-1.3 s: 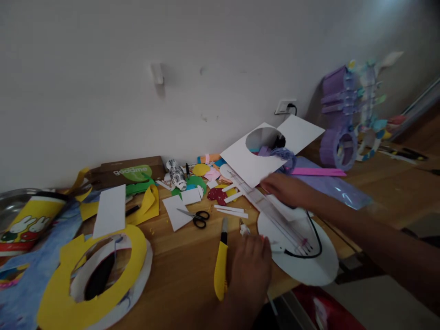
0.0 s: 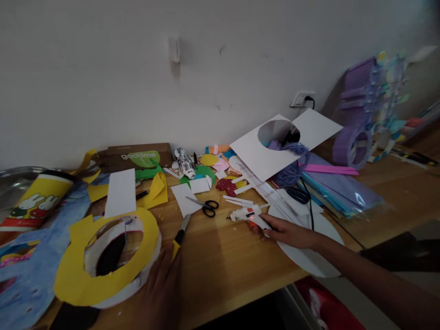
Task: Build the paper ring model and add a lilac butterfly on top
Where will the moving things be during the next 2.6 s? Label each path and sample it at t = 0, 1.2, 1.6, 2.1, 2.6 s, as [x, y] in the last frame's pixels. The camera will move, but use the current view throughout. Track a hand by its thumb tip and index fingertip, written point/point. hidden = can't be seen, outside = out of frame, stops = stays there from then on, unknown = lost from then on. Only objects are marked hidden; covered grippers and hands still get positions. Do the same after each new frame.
white hot glue gun: [250, 215] [253, 208] [257, 212] [265, 219] [264, 232]
yellow utility knife: [176, 247] [169, 263] stops
left hand: [164, 285]/[180, 252] [260, 225]/[265, 228] [256, 222]/[259, 232] [258, 221]/[257, 223] [243, 230]/[245, 225]
right hand: [263, 231]/[251, 226] [264, 225]/[257, 218] [267, 229]/[262, 224] [274, 234]/[266, 225] [274, 248]/[267, 227]

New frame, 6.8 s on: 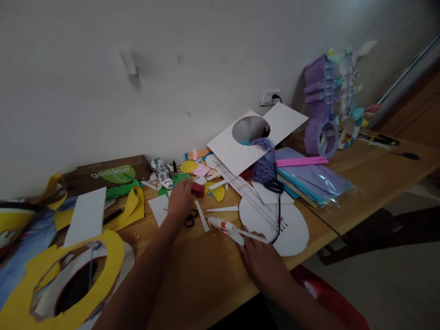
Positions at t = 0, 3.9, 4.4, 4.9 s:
yellow and white paper ring model: [69, 280] hidden outside outside
red dotted paper cutout: [197, 190] hidden [179, 199] [179, 199]
black and white patterned packet: [162, 172] [146, 171] [172, 158] [191, 167]
right hand: [242, 246]/[239, 230] [134, 187]/[139, 179] [180, 158]/[183, 155] [77, 302]/[67, 308]

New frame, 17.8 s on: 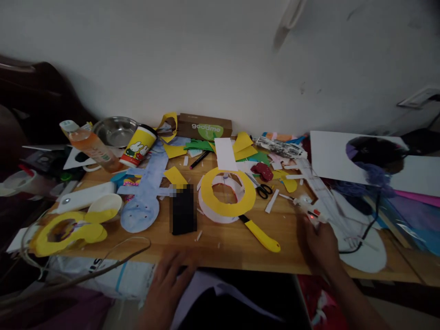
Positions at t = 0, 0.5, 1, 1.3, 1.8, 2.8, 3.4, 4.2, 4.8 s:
lilac paper sheet: [210, 293] [211, 248] [218, 257] [195, 284] outside outside hidden hidden hidden
left hand: [182, 283]/[197, 260] [177, 254]/[190, 230] [185, 273]/[198, 251] [176, 281]/[175, 268] outside/[225, 313] outside unknown

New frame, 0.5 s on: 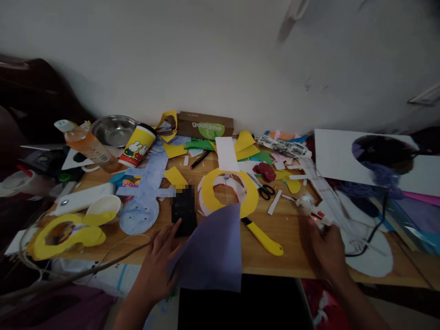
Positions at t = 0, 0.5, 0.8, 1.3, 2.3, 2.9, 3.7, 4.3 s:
lilac paper sheet: [212, 252] [219, 261] [195, 288] outside outside hidden hidden hidden
left hand: [177, 258]/[190, 234] [185, 278]/[199, 255] [175, 286]/[175, 272] outside/[226, 322] outside unknown
right hand: [309, 221]/[316, 224] [323, 234]/[338, 229] [283, 289]/[279, 250] outside outside unknown

